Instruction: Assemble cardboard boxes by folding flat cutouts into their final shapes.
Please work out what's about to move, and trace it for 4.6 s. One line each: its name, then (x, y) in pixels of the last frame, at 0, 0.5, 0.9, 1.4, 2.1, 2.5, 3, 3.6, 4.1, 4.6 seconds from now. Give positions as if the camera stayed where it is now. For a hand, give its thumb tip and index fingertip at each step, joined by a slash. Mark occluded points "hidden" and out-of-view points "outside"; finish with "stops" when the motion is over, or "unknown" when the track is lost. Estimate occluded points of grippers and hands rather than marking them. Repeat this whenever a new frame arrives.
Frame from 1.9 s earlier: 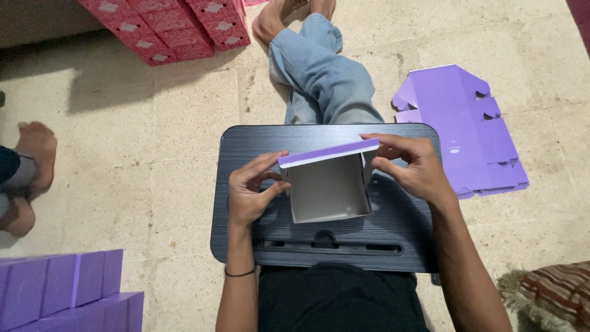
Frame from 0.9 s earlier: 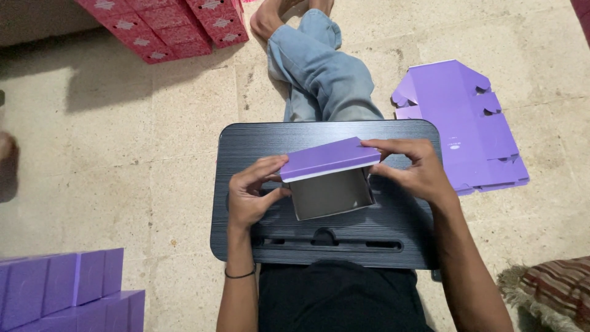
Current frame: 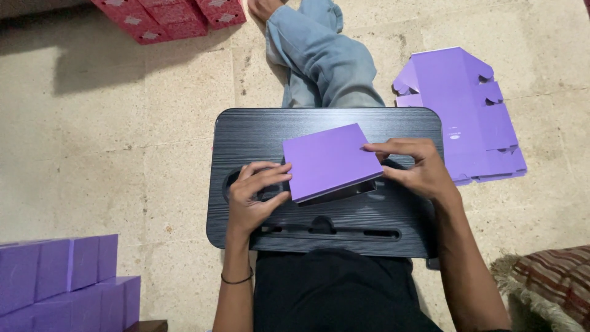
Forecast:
purple cardboard box: (332, 165) (331, 169) (329, 171) (330, 172) (329, 178) (327, 178) (325, 175) (324, 166) (323, 165) (309, 165)
left hand: (292, 191)/(291, 177) (292, 192)/(289, 178) (290, 190)/(286, 176) (290, 194)/(287, 180) (310, 234)/(289, 151) (316, 228)/(275, 153) (313, 225)/(281, 148) (300, 205)/(302, 199) (300, 205)/(303, 200) (267, 169)/(242, 151)
right hand: (371, 171)/(366, 148) (364, 174)/(365, 152) (364, 174)/(367, 155) (366, 183)/(366, 162) (372, 167)/(362, 148) (372, 173)/(362, 154) (374, 193)/(360, 170) (371, 197)/(361, 188) (370, 199)/(365, 191) (358, 211)/(355, 204)

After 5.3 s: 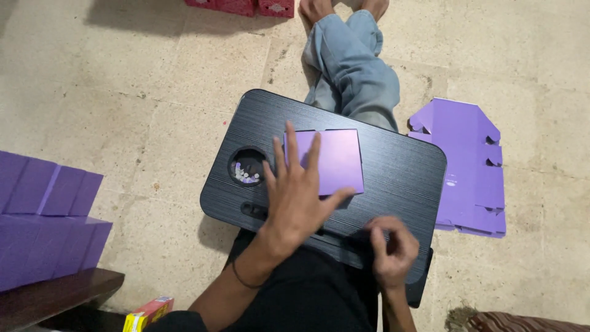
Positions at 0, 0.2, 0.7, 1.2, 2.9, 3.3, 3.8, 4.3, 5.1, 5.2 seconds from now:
purple cardboard box: (324, 162) (336, 157) (348, 163) (309, 148) hidden hidden hidden hidden hidden hidden
purple and grey flat box cutout: (457, 165) (457, 165) (457, 165) (457, 165) (457, 165) (457, 165) (457, 180) (457, 181) (460, 189) (485, 183)
left hand: (356, 190)/(316, 130) (386, 200)/(346, 154) (373, 213)/(356, 143) (320, 193)/(315, 115) (7, 120)/outside (218, 159)/(212, 135) (236, 152)/(229, 149) (235, 153)/(227, 151) stops
right hand: (376, 226)/(370, 231) (378, 209)/(384, 195) (397, 211)/(374, 215) (397, 211)/(376, 217) (385, 212)/(376, 216) (465, 244)/(463, 246) (446, 224)/(448, 244) (467, 230)/(459, 241) (491, 235)/(482, 241) (520, 229)/(505, 237)

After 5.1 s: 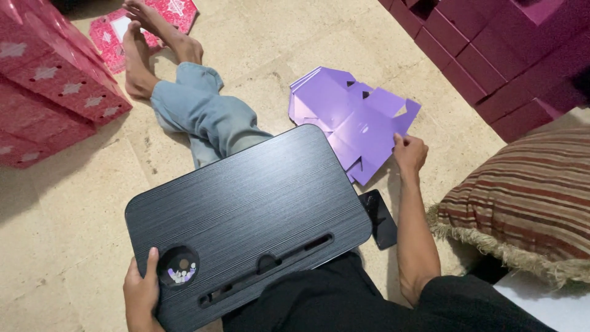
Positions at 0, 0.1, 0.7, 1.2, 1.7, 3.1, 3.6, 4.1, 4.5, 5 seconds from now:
purple and grey flat box cutout: (355, 122) (360, 106) (296, 171) (274, 181) (217, 232) (221, 227) (220, 228) (218, 225) (217, 230) (213, 227)
left hand: (152, 248)/(150, 251) (152, 248)/(148, 250) (234, 247)/(249, 243) (220, 242)/(225, 258) (127, 256)/(86, 249) (309, 225)/(298, 215) (309, 227)/(301, 215) (309, 225)/(300, 210) (308, 256)/(299, 221) (292, 265)/(294, 231)
right hand: (396, 136)/(396, 145) (402, 118)/(399, 131) (261, 235)/(253, 229) (265, 250)/(254, 228) (304, 194)/(308, 166) (288, 177)/(292, 177) (282, 165)/(293, 168) (281, 175)/(295, 168) (291, 170)/(298, 168) (300, 218)/(300, 214)

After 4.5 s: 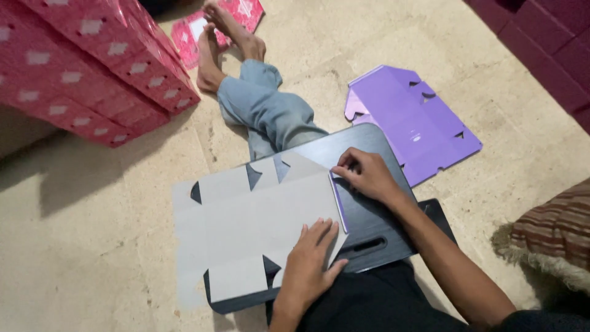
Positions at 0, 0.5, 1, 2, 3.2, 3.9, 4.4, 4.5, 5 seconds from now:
purple and grey flat box cutout: (256, 224) (253, 222) (252, 220) (251, 221) (257, 218) (284, 205) (283, 199) stops
left hand: (343, 261)/(337, 225) (326, 268)/(331, 234) (311, 230)/(291, 208) (301, 231)/(289, 211) (311, 218)/(306, 192) (310, 254)/(294, 211) (316, 236)/(316, 223) (312, 222)/(312, 221) (312, 214)/(301, 214)
right hand: (333, 171)/(341, 169) (338, 221)/(339, 217) (337, 230)/(336, 222) (336, 181)/(336, 171) (315, 175)/(326, 166) (361, 147)/(366, 146) (346, 210)/(338, 206) (342, 213)/(330, 206) (316, 211)/(325, 192)

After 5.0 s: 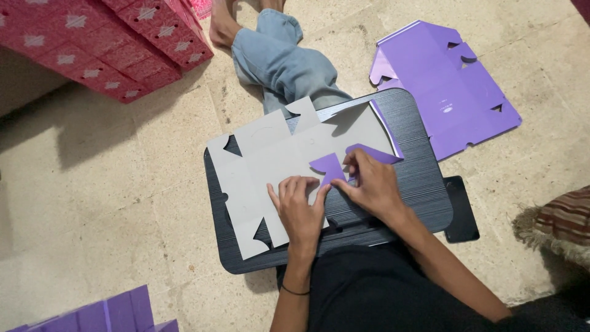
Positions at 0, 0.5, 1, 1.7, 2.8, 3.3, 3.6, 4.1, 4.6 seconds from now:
purple and grey flat box cutout: (300, 167) (300, 167) (305, 159) (304, 162) (347, 150) stops
left hand: (330, 185)/(319, 185) (322, 185)/(319, 175) (307, 122)/(308, 116) (334, 153)/(331, 137) (313, 184)/(282, 154) (330, 185)/(289, 156) (325, 185)/(305, 159) (319, 184)/(303, 157) (292, 206)/(288, 184)
right hand: (334, 183)/(345, 164) (343, 180)/(336, 177) (333, 180)/(336, 179) (334, 186)/(336, 180) (352, 182)/(356, 149) (331, 179)/(355, 148) (331, 180)/(349, 154) (324, 187)/(317, 159) (360, 184)/(339, 167)

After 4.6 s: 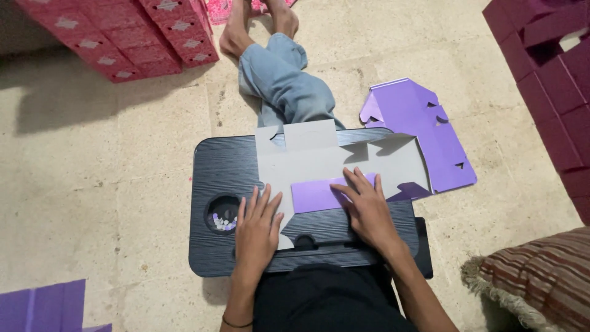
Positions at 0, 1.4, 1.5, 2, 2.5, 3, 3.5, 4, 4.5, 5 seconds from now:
purple and grey flat box cutout: (339, 172) (372, 182) (373, 180) (373, 179) (376, 179) (375, 181) (375, 179) (373, 175) (374, 181) (373, 181)
left hand: (282, 215)/(282, 193) (306, 214)/(289, 196) (306, 214)/(285, 194) (299, 214)/(274, 181) (304, 161)/(304, 128) (305, 196)/(308, 177) (308, 173)/(313, 140) (307, 173)/(317, 125) (310, 177)/(329, 172) (327, 197)/(331, 168)
right hand: (347, 206)/(331, 187) (315, 222)/(320, 209) (309, 221)/(317, 199) (314, 219)/(307, 194) (315, 219)/(303, 205) (315, 220)/(307, 205) (314, 219)/(305, 203) (314, 217)/(303, 202) (314, 219)/(306, 205) (315, 196)/(323, 166)

